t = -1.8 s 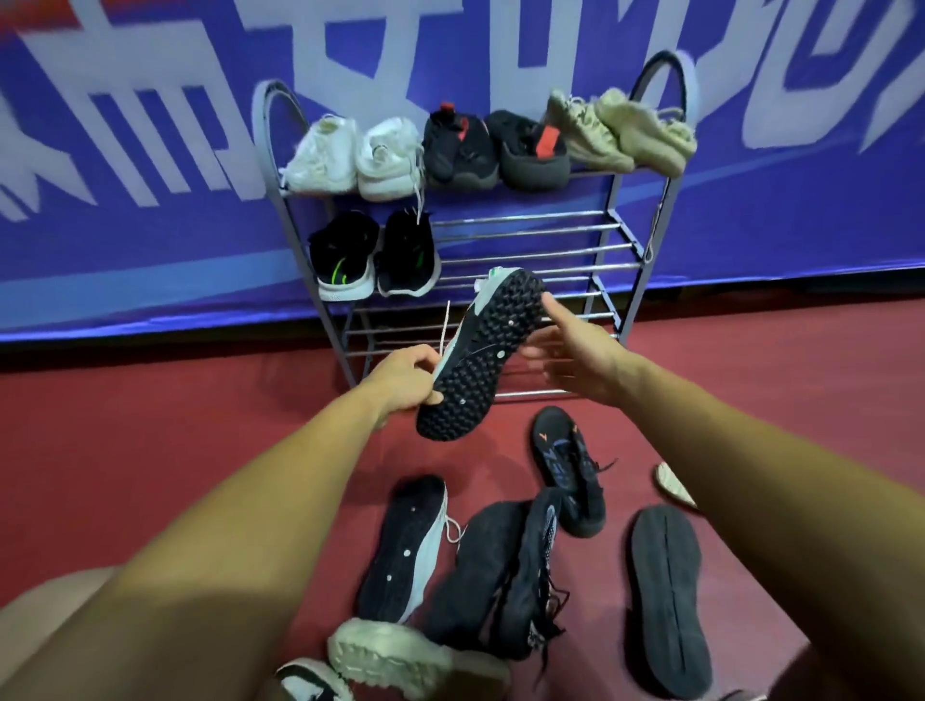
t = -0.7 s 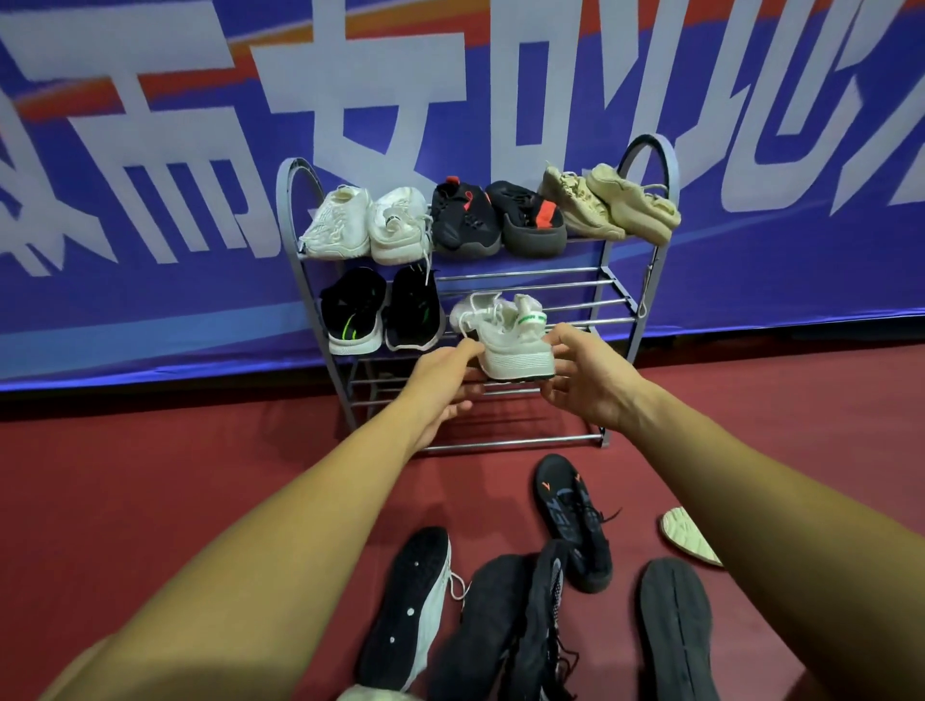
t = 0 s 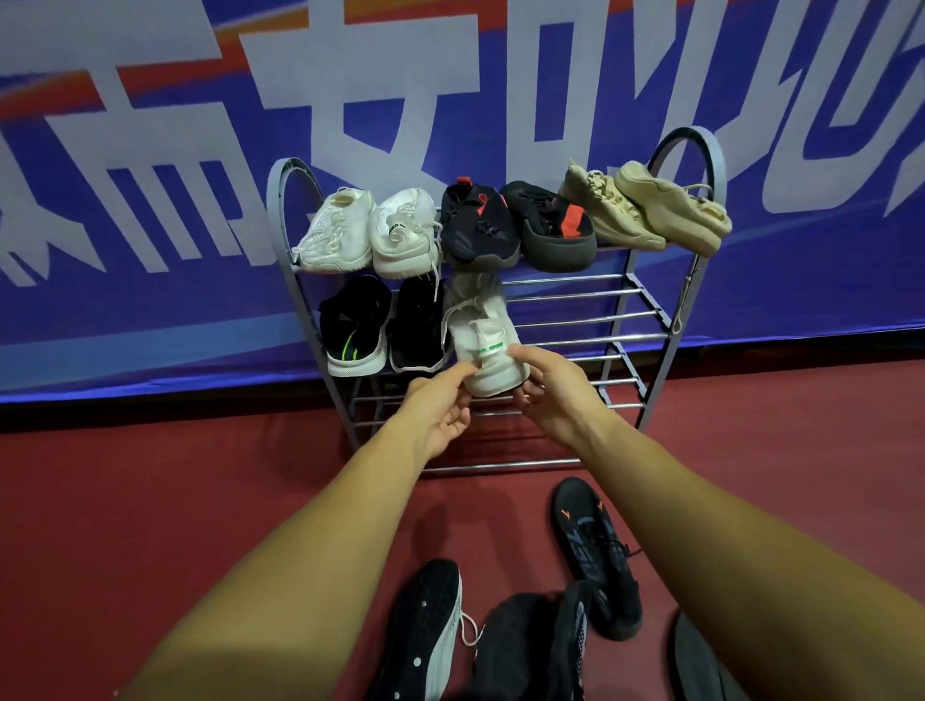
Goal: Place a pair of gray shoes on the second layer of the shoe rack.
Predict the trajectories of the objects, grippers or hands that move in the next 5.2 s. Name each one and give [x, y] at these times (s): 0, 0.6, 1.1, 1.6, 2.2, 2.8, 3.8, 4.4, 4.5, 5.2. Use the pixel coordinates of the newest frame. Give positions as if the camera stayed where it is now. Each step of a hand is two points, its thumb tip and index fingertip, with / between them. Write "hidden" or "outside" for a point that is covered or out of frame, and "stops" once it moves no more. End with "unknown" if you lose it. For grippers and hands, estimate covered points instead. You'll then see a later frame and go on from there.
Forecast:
gray sneaker with black sole: [421, 636] [421, 636] [421, 636] [421, 636] [421, 636] [420, 642] [569, 419] [580, 341] [583, 332] [553, 313]
left hand: [483, 369]/[475, 376] [483, 339]/[479, 348] [489, 357]/[485, 371] [461, 452]/[459, 452] [419, 601]/[409, 600] [404, 651]/[399, 630] [526, 462]/[557, 428] [573, 372]/[556, 390] [575, 365]/[561, 378] [556, 348]/[549, 347]
right hand: [506, 352]/[510, 354] [501, 338]/[499, 342] [497, 347]/[511, 351] [494, 434]/[505, 453] [436, 573]/[457, 587] [448, 627]/[446, 622] [613, 427]/[606, 428] [612, 356]/[612, 351] [612, 346]/[617, 343] [567, 344]/[573, 336]

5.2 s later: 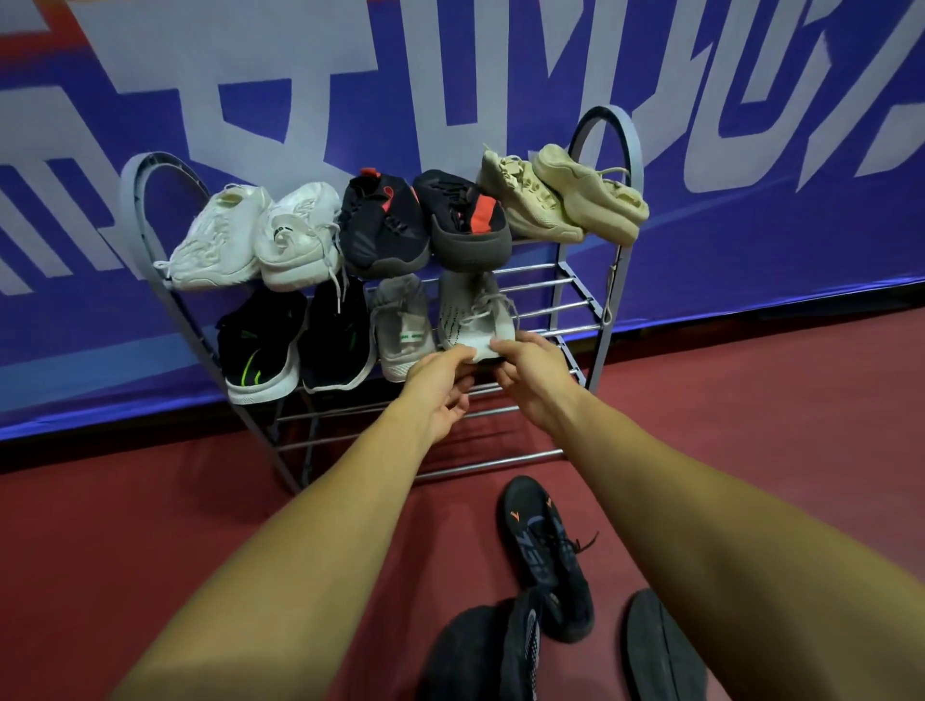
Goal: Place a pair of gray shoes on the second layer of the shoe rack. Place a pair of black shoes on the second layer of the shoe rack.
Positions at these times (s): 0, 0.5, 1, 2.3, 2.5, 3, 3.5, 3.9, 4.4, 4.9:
black sneaker with white mesh pattern: [522, 648] [522, 648] [522, 648] [522, 697] [519, 691] [497, 602] [509, 454] [551, 365] [546, 313] [536, 316]
left hand: [479, 354]/[472, 353] [465, 369]/[460, 371] [465, 415]/[460, 420] outside/[496, 683] outside/[493, 661] [497, 603]/[486, 566] [493, 447]/[488, 443] [543, 367]/[534, 383] [546, 342]/[544, 356] [542, 340]/[525, 358]
right hand: [492, 348]/[497, 339] [488, 348]/[497, 349] [504, 375]/[511, 383] [501, 661]/[516, 658] [501, 660]/[512, 660] [482, 566]/[502, 575] [525, 444]/[540, 481] [566, 371]/[587, 390] [560, 302]/[558, 326] [549, 327]/[554, 359]

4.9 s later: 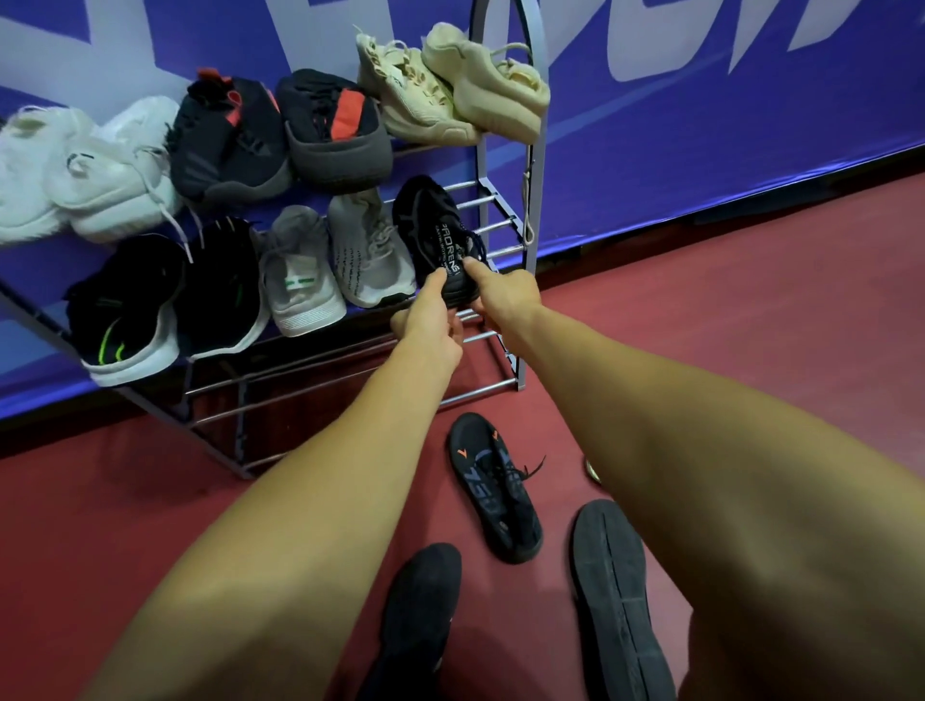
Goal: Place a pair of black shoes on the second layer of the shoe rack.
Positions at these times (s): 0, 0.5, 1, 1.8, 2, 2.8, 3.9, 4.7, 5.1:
black sneaker with white mesh pattern: [438, 241] [433, 244] [415, 237] stops
black sneaker with white mesh pattern: [413, 623] [413, 623] [413, 623] [411, 647] [412, 647] [419, 561] [417, 357] [417, 279] [384, 298]
left hand: [454, 270]/[438, 292] [444, 292]/[437, 300] [429, 411]/[420, 421] [423, 651]/[372, 625] [430, 668]/[387, 636] [411, 576]/[405, 565] [420, 402]/[427, 381] [342, 308]/[341, 316] [340, 328]/[333, 322]
right hand: [460, 254]/[474, 290] [461, 253]/[465, 291] [430, 429]/[461, 443] [436, 621]/[449, 609] [429, 613]/[457, 590] [435, 532]/[428, 518] [466, 295]/[492, 302] [529, 282]/[533, 288] [500, 316]/[488, 350]

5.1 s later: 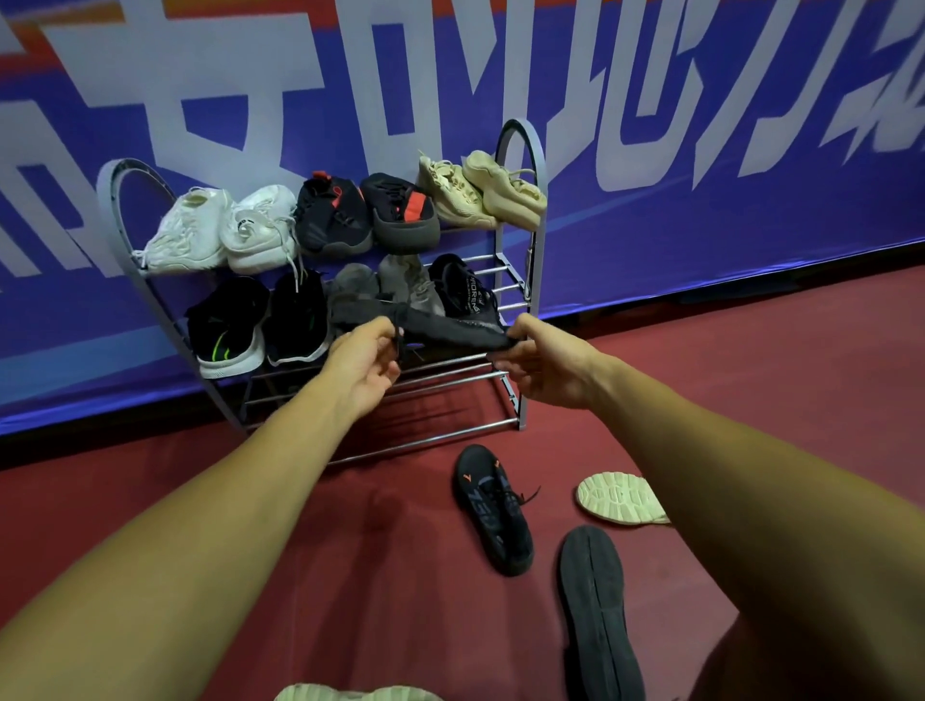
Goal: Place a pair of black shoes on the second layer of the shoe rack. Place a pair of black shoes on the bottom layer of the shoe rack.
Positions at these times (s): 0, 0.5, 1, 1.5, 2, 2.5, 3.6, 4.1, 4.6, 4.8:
black sneaker with white mesh pattern: [425, 325] [440, 308] [485, 289] [498, 273] [503, 281] [510, 278] stops
black sneaker with orange marks: [493, 509] [493, 509] [493, 509] [493, 509] [493, 509] [493, 509] [490, 499] [476, 506] [386, 458] [325, 442]
left hand: [397, 339]/[393, 333] [461, 323]/[440, 325] [485, 293]/[454, 289] [468, 329]/[463, 342] [470, 332]/[468, 339] [456, 375]/[453, 377] [492, 533]/[491, 540] [474, 516]/[467, 533] [390, 484]/[380, 482] [310, 461]/[297, 458]
right hand: [506, 337]/[497, 359] [509, 350]/[508, 347] [512, 322]/[512, 324] [522, 296]/[522, 297] [514, 305]/[516, 312] [507, 330]/[512, 331] [502, 528]/[529, 530] [508, 516]/[503, 524] [420, 462]/[409, 470] [344, 452]/[339, 445]

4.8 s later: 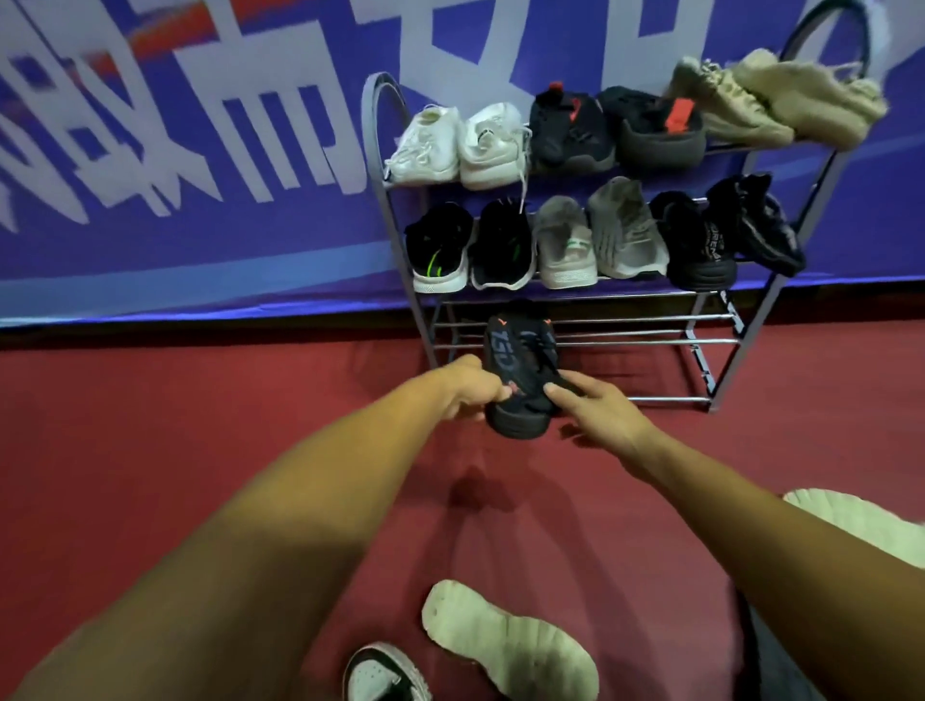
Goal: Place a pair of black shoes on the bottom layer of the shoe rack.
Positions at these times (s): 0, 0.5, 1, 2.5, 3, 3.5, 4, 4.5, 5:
black sneaker with orange marks: [520, 371] [472, 341] [459, 330] stops
black sneaker with orange marks: [769, 653] [769, 653] [769, 653] [769, 653] [769, 653] [793, 647] [694, 542] [559, 382] [513, 346]
left hand: [508, 387]/[499, 381] [464, 354]/[457, 358] [446, 344]/[443, 351] [608, 454]/[619, 453] [719, 553]/[726, 557] [756, 610]/[755, 598] [672, 466]/[658, 492] [517, 356]/[530, 381] [498, 356]/[486, 344]
right hand: [548, 385]/[541, 377] [481, 359]/[480, 361] [468, 337]/[467, 339] [649, 468]/[645, 466] [763, 544]/[762, 550] [812, 613]/[830, 624] [702, 497]/[722, 512] [586, 391]/[588, 378] [540, 352]/[536, 347]

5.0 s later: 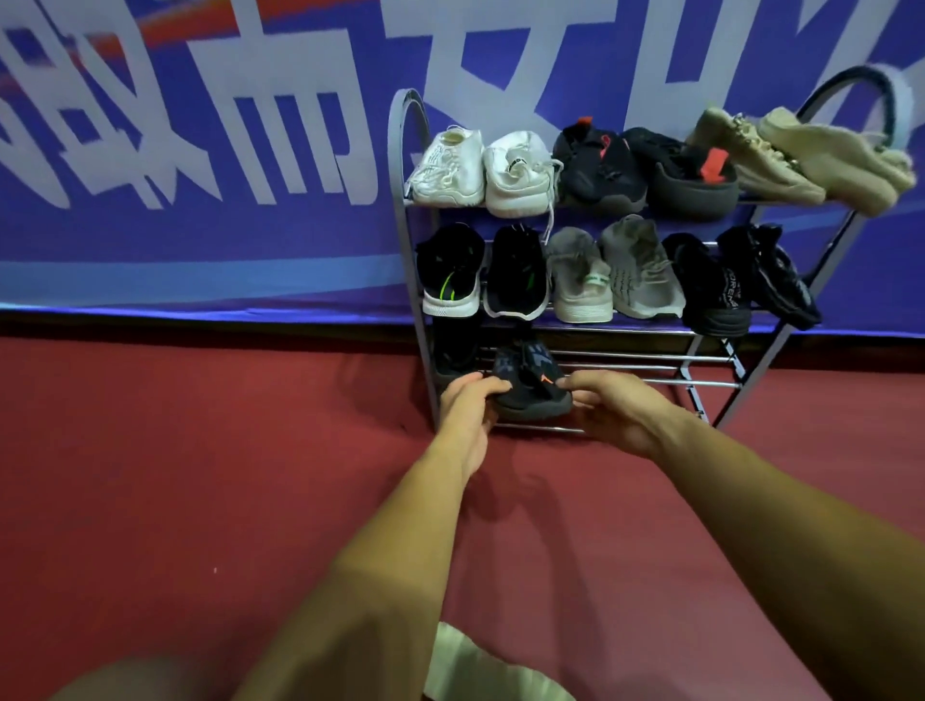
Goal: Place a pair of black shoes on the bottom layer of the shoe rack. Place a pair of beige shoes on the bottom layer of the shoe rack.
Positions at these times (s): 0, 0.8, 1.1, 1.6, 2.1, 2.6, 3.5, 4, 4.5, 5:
black sneaker with orange marks: [529, 380] [507, 356] stops
beige sneaker with chunky sole: [491, 671] [491, 671] [491, 671] [491, 671] [491, 671] [491, 671] [549, 545] [598, 418] [568, 378] [556, 366]
left hand: [512, 389]/[498, 375] [506, 379]/[500, 373] [504, 383]/[502, 383] [503, 374]/[500, 379] [511, 455]/[509, 455] [528, 665]/[520, 655] [544, 550]/[552, 522] [579, 437]/[584, 409] [584, 404]/[575, 415] [562, 395]/[559, 391]
right hand: [556, 388]/[550, 382] [520, 364]/[528, 366] [520, 382]/[527, 379] [519, 382]/[525, 377] [529, 487]/[537, 487] [559, 661]/[568, 665] [610, 518]/[608, 520] [661, 451]/[655, 455] [598, 423]/[607, 400] [563, 390]/[565, 382]

